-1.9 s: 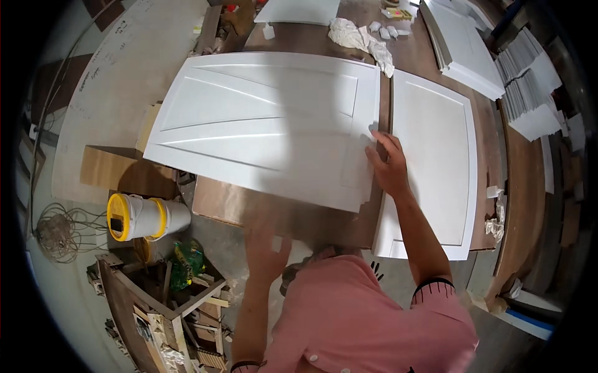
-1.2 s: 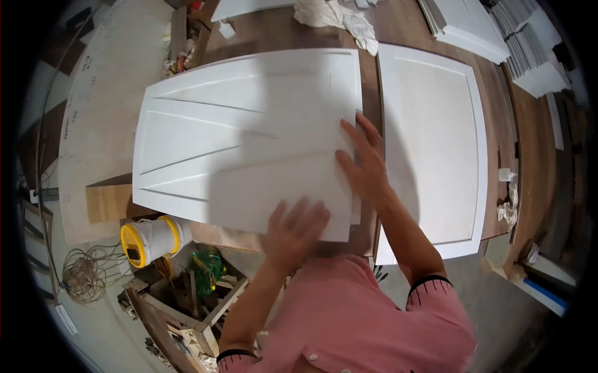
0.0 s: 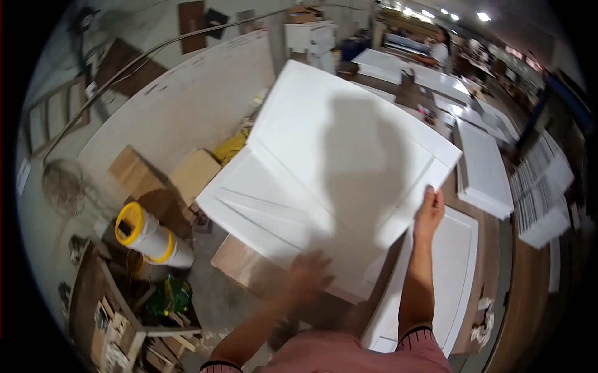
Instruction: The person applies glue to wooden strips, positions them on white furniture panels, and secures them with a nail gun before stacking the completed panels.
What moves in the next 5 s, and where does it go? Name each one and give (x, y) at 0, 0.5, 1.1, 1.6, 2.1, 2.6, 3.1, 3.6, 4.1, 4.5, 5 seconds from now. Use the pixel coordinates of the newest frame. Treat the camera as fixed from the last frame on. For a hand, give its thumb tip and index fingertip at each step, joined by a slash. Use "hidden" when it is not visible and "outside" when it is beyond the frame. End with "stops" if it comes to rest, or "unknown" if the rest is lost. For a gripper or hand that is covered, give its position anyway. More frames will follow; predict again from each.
white door panel with diagonal braces: (346, 154) (332, 145) (333, 149) (300, 223) (300, 216) (296, 213) (296, 229) (277, 263) (248, 264) (238, 254) (238, 254)
left hand: (330, 277)/(329, 259) (333, 291)/(334, 274) (323, 292)/(323, 275) (248, 238)/(263, 235) (237, 247)/(234, 246) (264, 231)/(235, 232) (282, 273)/(269, 264) (209, 273)/(226, 273) (189, 324)/(208, 314) (164, 300)/(177, 293) (181, 306)/(192, 302)
right hand: (430, 187)/(424, 189) (435, 178)/(432, 172) (426, 185)/(425, 180) (393, 268)/(382, 258) (386, 194)/(393, 178) (388, 190)/(398, 183) (390, 217)/(400, 217) (337, 310)/(341, 306) (281, 343)/(290, 335) (247, 311)/(243, 301) (269, 183)/(286, 188)

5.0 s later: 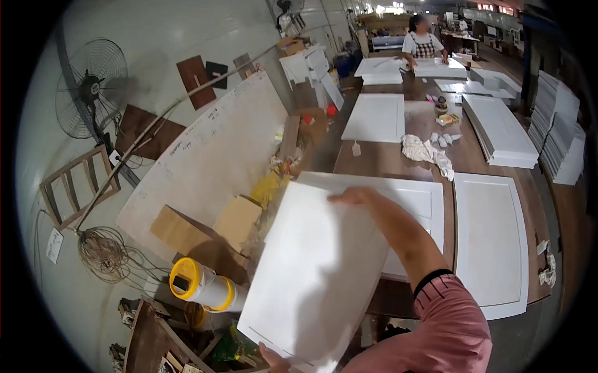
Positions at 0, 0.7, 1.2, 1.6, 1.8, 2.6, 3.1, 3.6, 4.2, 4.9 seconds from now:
white door panel with diagonal braces: (313, 275) (382, 327) outside hidden hidden hidden (566, 195) (541, 147) (512, 128) (491, 137)
left hand: (261, 342)/(270, 336) (274, 312)/(290, 306) (473, 328)/(471, 323) unknown
right hand: (328, 200)/(342, 202) (488, 331)/(480, 334) unknown

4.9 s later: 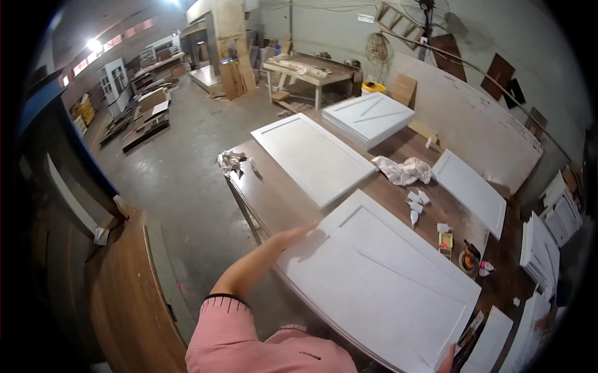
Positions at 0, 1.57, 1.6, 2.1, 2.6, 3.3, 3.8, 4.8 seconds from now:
white door panel with diagonal braces: (383, 284) (399, 323) (406, 326) (459, 262) (412, 312) stops
marked spacer template with wooden handle: (469, 332) (469, 332) (469, 332) (467, 332) (465, 332) (439, 341) (448, 328) (449, 313)
left hand: (316, 227)/(318, 238) (254, 245)/(265, 236) (249, 230)/(262, 230) (310, 178)/(309, 171) (340, 239)/(344, 222) (388, 371)/(407, 358) (391, 367)/(407, 356) (453, 360)/(448, 350)
right hand: (459, 337)/(452, 333) outside/(453, 371) outside/(461, 371) (499, 320)/(498, 312) (467, 330)/(472, 329) (438, 344)/(449, 334) (453, 335)/(462, 326) outside

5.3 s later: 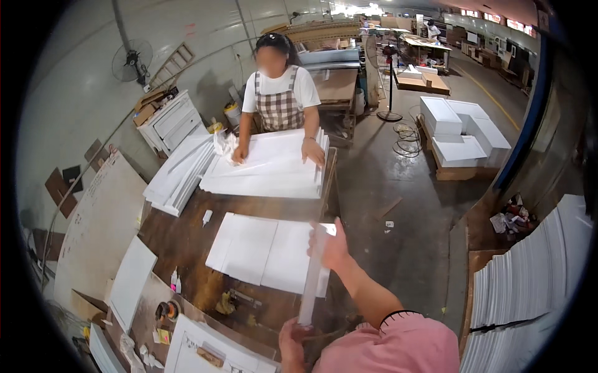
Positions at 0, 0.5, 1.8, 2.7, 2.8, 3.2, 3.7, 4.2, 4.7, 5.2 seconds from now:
narrow white wooden strip: (312, 275) (238, 365) outside (214, 369) stops
left hand: (288, 323)/(297, 319) outside outside (225, 372)/(210, 369) (229, 372)/(212, 368) (222, 372)/(207, 364) (213, 369)/(191, 351) (202, 358)/(183, 345) (201, 358)/(182, 347) (203, 360)/(187, 350)
right hand: (338, 219)/(311, 223) (198, 299)/(170, 319) (219, 359)/(203, 344) (217, 359)/(202, 345) (218, 360)/(202, 345) (217, 360)/(202, 345) (217, 362)/(201, 347) (217, 362)/(201, 347) (218, 361)/(204, 346) (233, 327)/(233, 320)

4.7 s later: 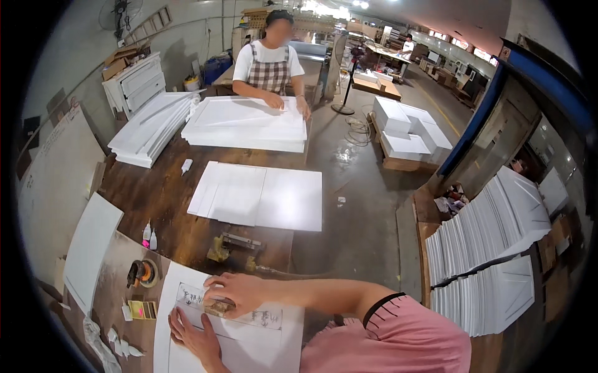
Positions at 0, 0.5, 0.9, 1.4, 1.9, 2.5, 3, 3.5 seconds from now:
yellow and black nail gun: (229, 246) (229, 246) (229, 250) (220, 226) (179, 290) (183, 286) (264, 319) (266, 324)
left hand: (204, 318)/(176, 309) (205, 321)/(183, 313) (210, 321)/(187, 313) (213, 318)/(192, 309) (216, 319)/(194, 305) (217, 320)/(191, 305) (279, 340)/(230, 328) (277, 338)/(231, 328)
right hand: (230, 314)/(210, 297) (231, 275)/(227, 268) (235, 263)/(227, 248) (201, 211)/(195, 206) (179, 302)/(165, 296) (187, 302)/(168, 290) (287, 327)/(252, 323) (288, 334)/(252, 326)

